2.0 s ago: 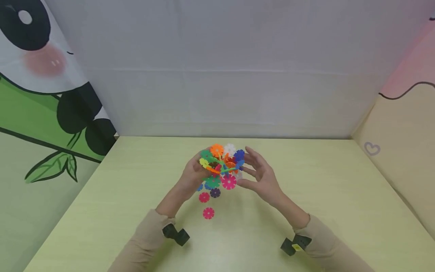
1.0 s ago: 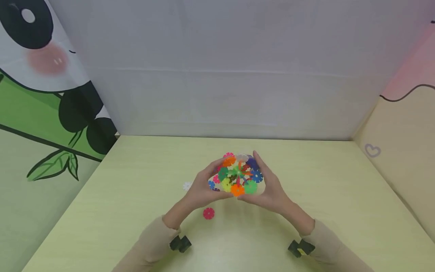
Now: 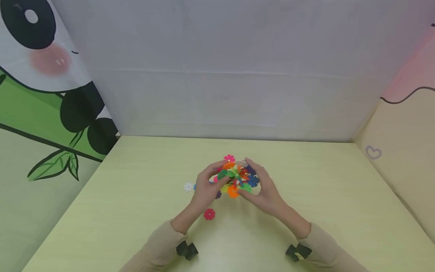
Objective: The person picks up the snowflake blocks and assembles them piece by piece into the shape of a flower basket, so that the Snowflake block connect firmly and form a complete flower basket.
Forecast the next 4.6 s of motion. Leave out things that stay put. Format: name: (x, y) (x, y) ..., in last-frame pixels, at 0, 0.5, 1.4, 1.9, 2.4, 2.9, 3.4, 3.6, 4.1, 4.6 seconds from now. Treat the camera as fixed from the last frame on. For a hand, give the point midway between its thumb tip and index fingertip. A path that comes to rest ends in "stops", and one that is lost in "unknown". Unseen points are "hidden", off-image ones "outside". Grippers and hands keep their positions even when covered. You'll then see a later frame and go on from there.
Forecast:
multicolored snowflake block basket: (237, 177) (237, 179) (232, 182) (227, 185) (204, 177) (205, 176) (206, 174) (208, 171) (217, 167) (217, 166)
yellow snowflake block: hidden (230, 159) (230, 159) (230, 159) (230, 159) (230, 159) (237, 162) (234, 169) (232, 172) (229, 169)
left hand: (224, 171) (222, 170) (224, 172) (220, 176) (196, 169) (197, 167) (200, 167) (202, 165) (212, 166) (213, 166)
right hand: (237, 175) (236, 177) (236, 173) (229, 172) (233, 156) (224, 159) (232, 161) (232, 166) (229, 170) (226, 167)

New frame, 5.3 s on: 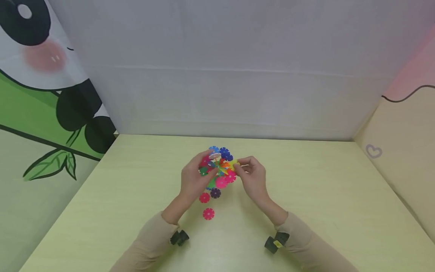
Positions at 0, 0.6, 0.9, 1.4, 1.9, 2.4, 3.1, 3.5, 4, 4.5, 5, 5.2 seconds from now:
multicolored snowflake block basket: (218, 168) (225, 170) (228, 173) (229, 175) (226, 172) (235, 173) (261, 167) (277, 168) (284, 171) stops
yellow snowflake block: (233, 164) (239, 162) (241, 163) (241, 165) (237, 160) (246, 161) (269, 156) (284, 158) (291, 161) stops
left hand: (210, 160) (217, 164) (220, 166) (220, 167) (216, 164) (221, 172) (247, 164) (261, 165) (267, 166) (230, 177) (205, 214) (205, 214)
right hand: (229, 164) (233, 161) (235, 161) (235, 161) (231, 162) (238, 171) (264, 162) (279, 163) (286, 166) (280, 162) (238, 181) (223, 188)

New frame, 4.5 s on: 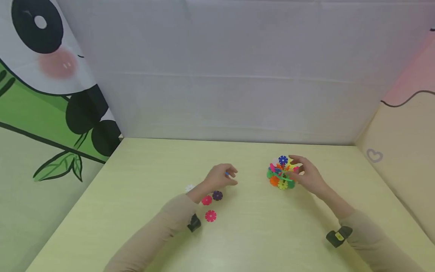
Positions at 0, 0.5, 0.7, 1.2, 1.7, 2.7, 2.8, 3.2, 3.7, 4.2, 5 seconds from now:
pink snowflake block: (211, 216) (212, 216) (211, 216) (211, 215) (210, 204) (220, 186) (221, 186) (221, 187) (222, 188) (219, 183) (212, 194)
purple snowflake block: (217, 196) (217, 196) (217, 196) (217, 195) (222, 196) (228, 179) (227, 179) (228, 181) (227, 183) (222, 176) (215, 185)
left hand: (232, 179) (207, 216) (207, 215) (206, 215) (206, 204) (216, 186) (216, 186) (217, 188) (217, 186) (211, 180) (205, 192)
right hand: (281, 165) (239, 183) (225, 190) (211, 196) (217, 196) (222, 177) (221, 178) (222, 179) (222, 180) (221, 171) (215, 174)

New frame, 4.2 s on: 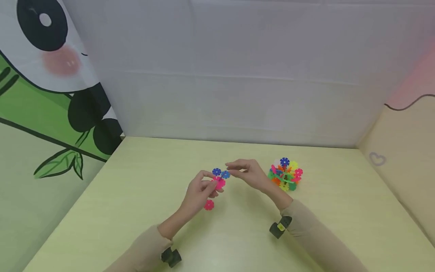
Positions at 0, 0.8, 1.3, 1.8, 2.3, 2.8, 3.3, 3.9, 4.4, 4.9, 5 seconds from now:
pink snowflake block: (219, 184) (212, 195) (214, 195) (216, 195) (215, 195) (217, 197) (224, 187) (216, 201) (207, 204) (211, 204) (212, 204)
purple snowflake block: (222, 177) (215, 186) (218, 186) (220, 186) (219, 186) (221, 189) (227, 180) (218, 193) (208, 195) (213, 195) (214, 195)
pink snowflake block: hidden (221, 175) (222, 177) (222, 177) (222, 178) (225, 182) (229, 172) (219, 185) (211, 187) (214, 186) (216, 186)
left hand: (211, 181) (205, 192) (208, 193) (210, 191) (209, 191) (211, 193) (215, 181) (212, 182) (205, 184) (208, 184) (209, 185)
right hand: (221, 171) (215, 175) (215, 174) (216, 175) (216, 176) (218, 179) (223, 169) (215, 178) (218, 171) (219, 177) (219, 179)

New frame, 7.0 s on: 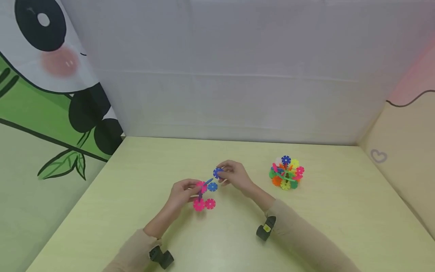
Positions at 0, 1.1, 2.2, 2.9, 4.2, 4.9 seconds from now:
pink snowflake block: (199, 205) (187, 204) (192, 207) (194, 216) (182, 213) (187, 211)
purple snowflake block: (200, 196) (187, 195) (192, 198) (192, 206) (181, 204) (187, 202)
pink snowflake block: (201, 187) (189, 187) (192, 189) (191, 198) (180, 195) (187, 193)
light blue snowflake block: (209, 181) (195, 182) (197, 183) (195, 190) (185, 186) (191, 186)
dark blue snowflake block: (218, 173) (202, 177) (203, 177) (200, 183) (190, 180) (197, 180)
light blue snowflake block: (213, 187) (213, 187) (213, 175) (210, 181) (199, 178) (206, 177)
pink snowflake block: (210, 203) (210, 203) (210, 203) (210, 203) (213, 201) (216, 176)
left hand: (195, 186) (184, 185) (185, 189) (192, 181) (181, 178) (188, 176)
right hand: (211, 172) (207, 176) (208, 175) (204, 181) (207, 201) (212, 174)

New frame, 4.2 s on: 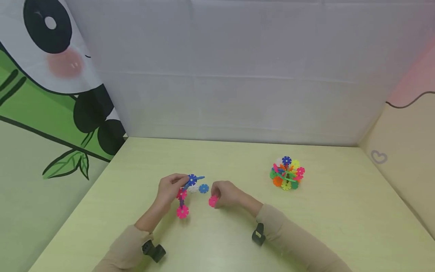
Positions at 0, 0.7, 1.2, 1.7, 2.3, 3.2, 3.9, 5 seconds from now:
pink snowflake block: (183, 212) (188, 211) (190, 211) (190, 213) (172, 212) (184, 210) (191, 214) (180, 214)
purple snowflake block: (182, 203) (188, 202) (190, 203) (189, 204) (170, 203) (182, 201) (186, 206) (174, 208)
pink snowflake block: (181, 194) (188, 193) (190, 194) (187, 195) (169, 194) (180, 193) (182, 198) (168, 201)
light blue snowflake block: (186, 186) (192, 185) (194, 186) (191, 187) (173, 186) (184, 184) (184, 189) (168, 192)
dark blue snowflake block: (192, 180) (198, 179) (200, 179) (196, 180) (179, 179) (189, 177) (189, 182) (170, 184)
light blue snowflake block: (200, 178) (207, 177) (208, 178) (204, 178) (186, 178) (196, 174) (196, 176) (176, 177)
pink snowflake block: (213, 201) (217, 176) (216, 177) (211, 176) (193, 176) (204, 172) (202, 172) (182, 171)
light blue snowflake block: (204, 189) (204, 189) (204, 189) (204, 189) (203, 188) (214, 174) (212, 173) (192, 172)
left hand: (183, 177) (189, 176) (191, 178) (187, 178) (170, 177) (179, 175) (190, 174) (174, 173)
right hand: (208, 201) (213, 173) (211, 174) (207, 173) (198, 187) (208, 175) (206, 175) (195, 178)

